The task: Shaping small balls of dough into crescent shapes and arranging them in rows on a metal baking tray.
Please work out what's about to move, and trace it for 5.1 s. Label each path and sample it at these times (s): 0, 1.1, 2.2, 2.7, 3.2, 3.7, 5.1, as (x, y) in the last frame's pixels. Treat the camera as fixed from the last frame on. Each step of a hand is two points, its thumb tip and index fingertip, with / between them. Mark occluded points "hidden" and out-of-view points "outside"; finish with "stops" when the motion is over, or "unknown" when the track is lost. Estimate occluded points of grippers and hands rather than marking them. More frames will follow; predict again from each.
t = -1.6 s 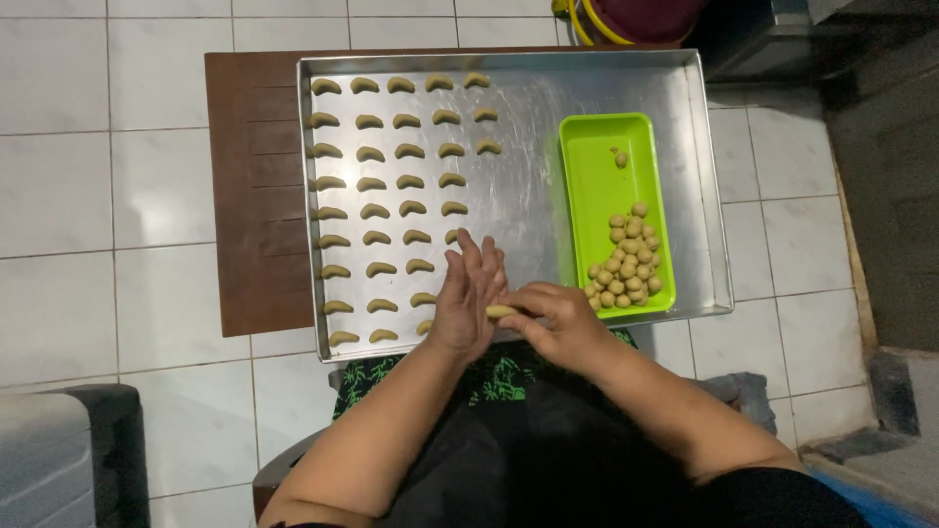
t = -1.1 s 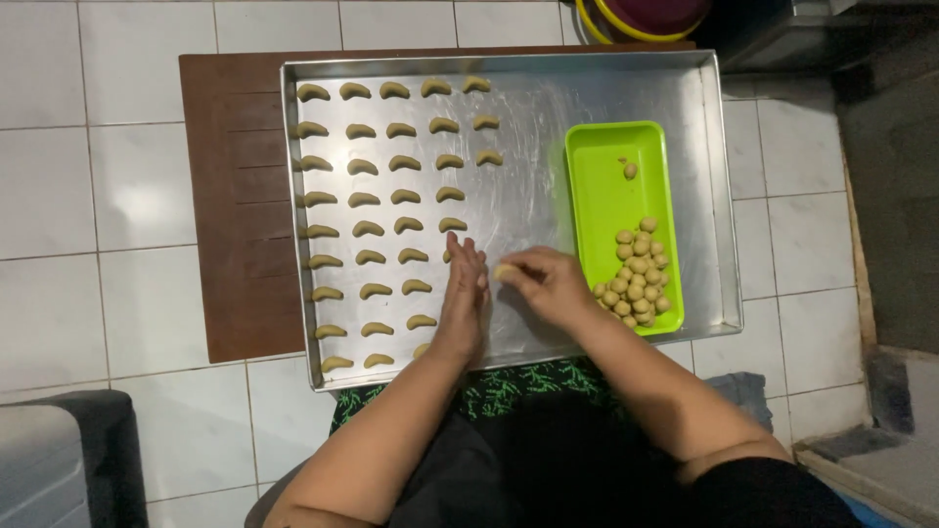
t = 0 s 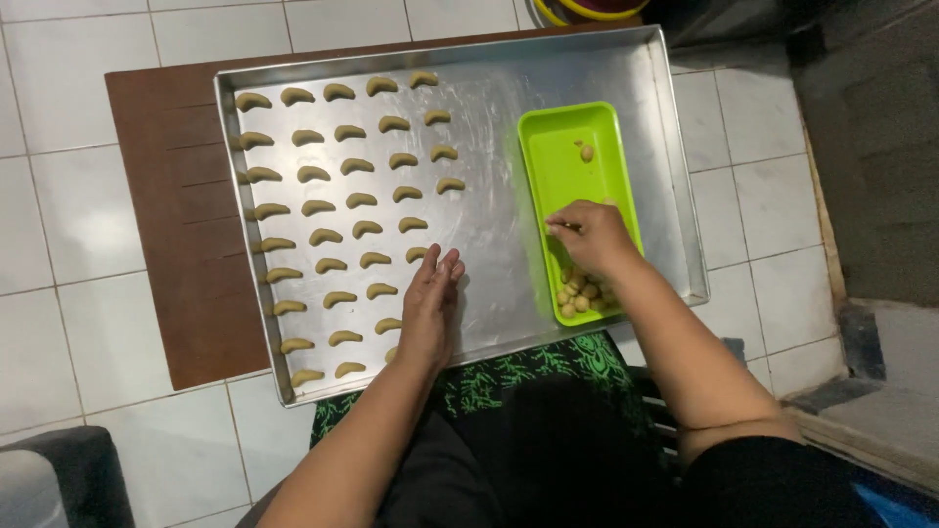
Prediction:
left hand: (442, 263)/(433, 248) (412, 294)/(505, 275) (391, 319)/(485, 301) (419, 313)/(520, 297) (399, 316)/(483, 285) (404, 318)/(475, 283) (399, 306)/(487, 265)
right hand: (552, 227)/(548, 214) (455, 355)/(450, 275) (442, 474)/(447, 338) (436, 334)/(486, 251) (441, 474)/(450, 327) (451, 365)/(490, 247) (449, 435)/(469, 293)

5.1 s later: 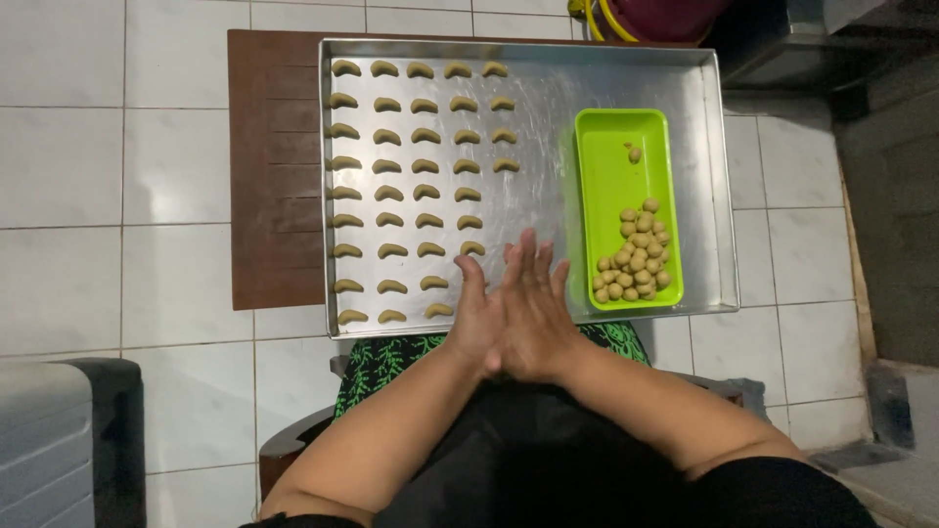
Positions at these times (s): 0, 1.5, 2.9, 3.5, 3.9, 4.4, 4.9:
left hand: (456, 249)/(537, 231) (453, 247)/(521, 235) (462, 260)/(538, 217) (463, 264)/(512, 233) (457, 282)/(535, 217) (447, 259)/(527, 258) (466, 247)/(501, 235)
right hand: (483, 376)/(518, 250) (471, 393)/(486, 261) (479, 319)/(532, 232) (509, 289)/(553, 201) (484, 331)/(529, 231) (580, 260)/(544, 198) (517, 324)/(516, 303)

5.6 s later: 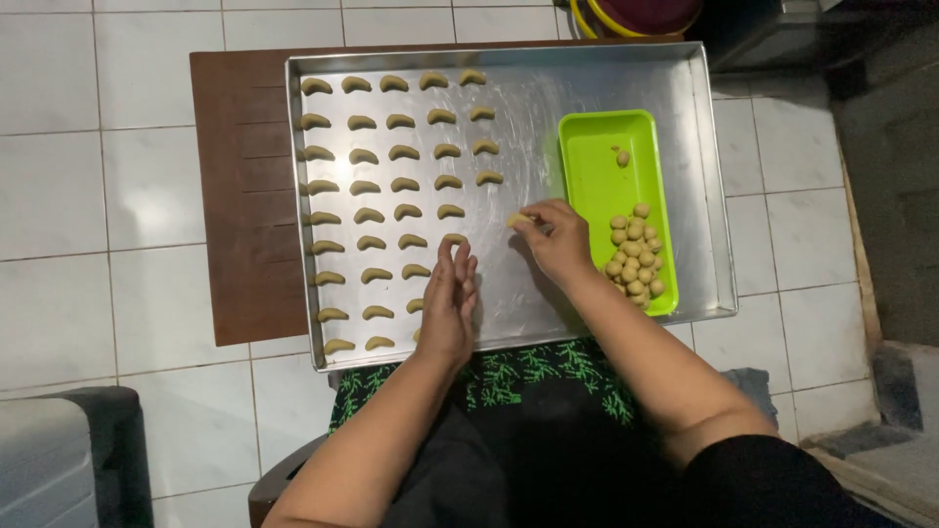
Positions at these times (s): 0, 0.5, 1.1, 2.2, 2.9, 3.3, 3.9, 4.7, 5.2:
dough piece: (519, 221) (491, 206) stops
left hand: (440, 259)/(442, 242) (447, 257)/(447, 242) (497, 267)/(496, 258) (430, 270)/(515, 253) (458, 276)/(537, 288) (448, 291)/(531, 275) (461, 287)/(533, 270) (469, 420)/(518, 266) (442, 280)/(529, 260)
right hand: (515, 225)/(522, 212) (486, 216)/(494, 202) (607, 279)/(598, 252) (475, 374)/(479, 283) (486, 325)/(535, 232) (458, 388)/(497, 264) (492, 339)/(545, 230) (487, 381)/(526, 262) (477, 400)/(513, 275)

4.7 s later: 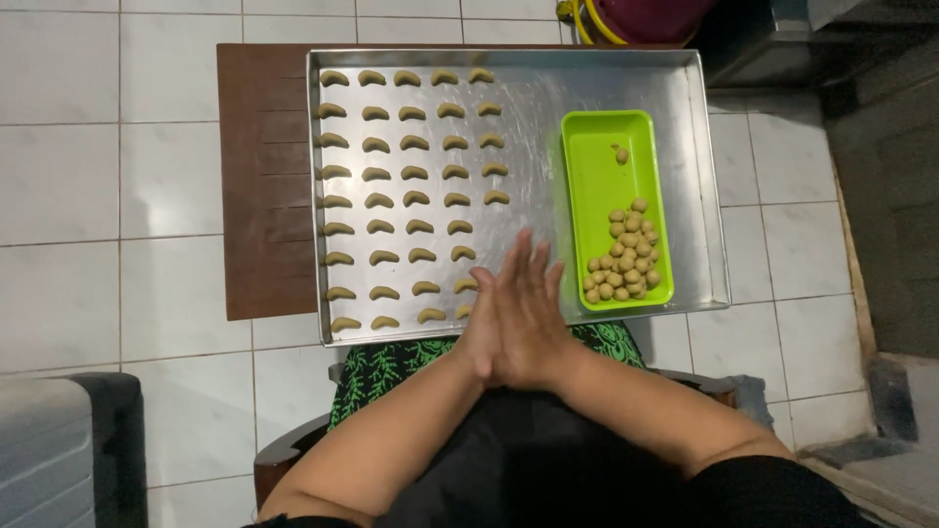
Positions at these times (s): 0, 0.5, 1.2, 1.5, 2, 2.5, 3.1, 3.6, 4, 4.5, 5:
left hand: (471, 382)/(520, 242) (448, 254)/(531, 244) (458, 264)/(537, 247) (455, 262)/(544, 254) (452, 263)/(543, 247) (464, 261)/(558, 264) (433, 256)/(538, 243) (437, 258)/(524, 238) (447, 253)/(534, 234) (466, 264)/(556, 269) (461, 275)/(528, 254)
right hand: (487, 357)/(528, 245) (477, 377)/(515, 258) (478, 386)/(512, 268) (470, 405)/(497, 279) (486, 327)/(533, 233) (486, 330)/(535, 223) (501, 306)/(513, 232) (485, 377)/(502, 263) (491, 328)/(533, 235) (484, 326)/(535, 223) (467, 404)/(494, 280)

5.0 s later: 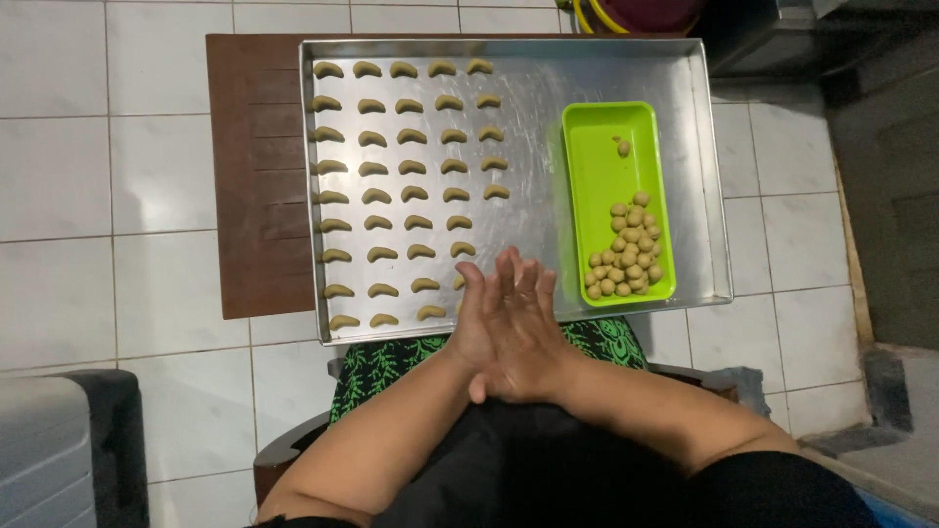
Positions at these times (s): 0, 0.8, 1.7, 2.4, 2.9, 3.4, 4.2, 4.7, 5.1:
dough piece: hidden hidden (504, 308) (511, 251) (514, 225) (500, 222) stops
left hand: (460, 269)/(529, 248) (446, 256)/(541, 216) (426, 255)/(516, 234) (508, 257)/(490, 234) (450, 236)/(450, 217) (451, 231)/(451, 216) (481, 240)/(482, 232) (483, 236)/(506, 236) (426, 236)/(518, 232)
right hand: (467, 400)/(495, 275) (497, 322)/(536, 218) (517, 308)/(537, 228) (509, 316)/(510, 307) (509, 232)/(515, 221) (496, 238)/(502, 214) (598, 222)/(609, 201) (518, 288)/(522, 268) (470, 402)/(456, 287)

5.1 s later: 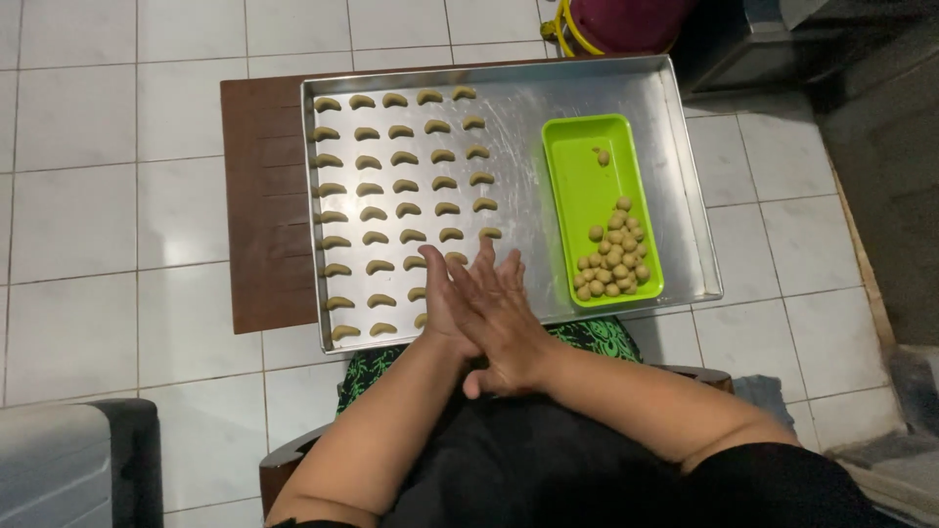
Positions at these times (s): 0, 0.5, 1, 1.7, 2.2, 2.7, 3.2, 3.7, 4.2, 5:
left hand: (413, 246)/(498, 236) (464, 286)/(521, 228) (391, 283)/(477, 275) (366, 272)/(464, 249) (374, 289)/(434, 232) (387, 273)/(477, 252) (392, 277)/(489, 262) (387, 271)/(478, 256) (376, 275)/(464, 260) (387, 275)/(476, 259)
right hand: (460, 398)/(441, 289) (467, 392)/(488, 268) (425, 402)/(440, 287) (419, 336)/(443, 254) (407, 368)/(438, 258) (423, 390)/(442, 271) (439, 286)/(466, 214) (399, 398)/(413, 277) (400, 410)/(386, 299) (425, 394)/(434, 282)

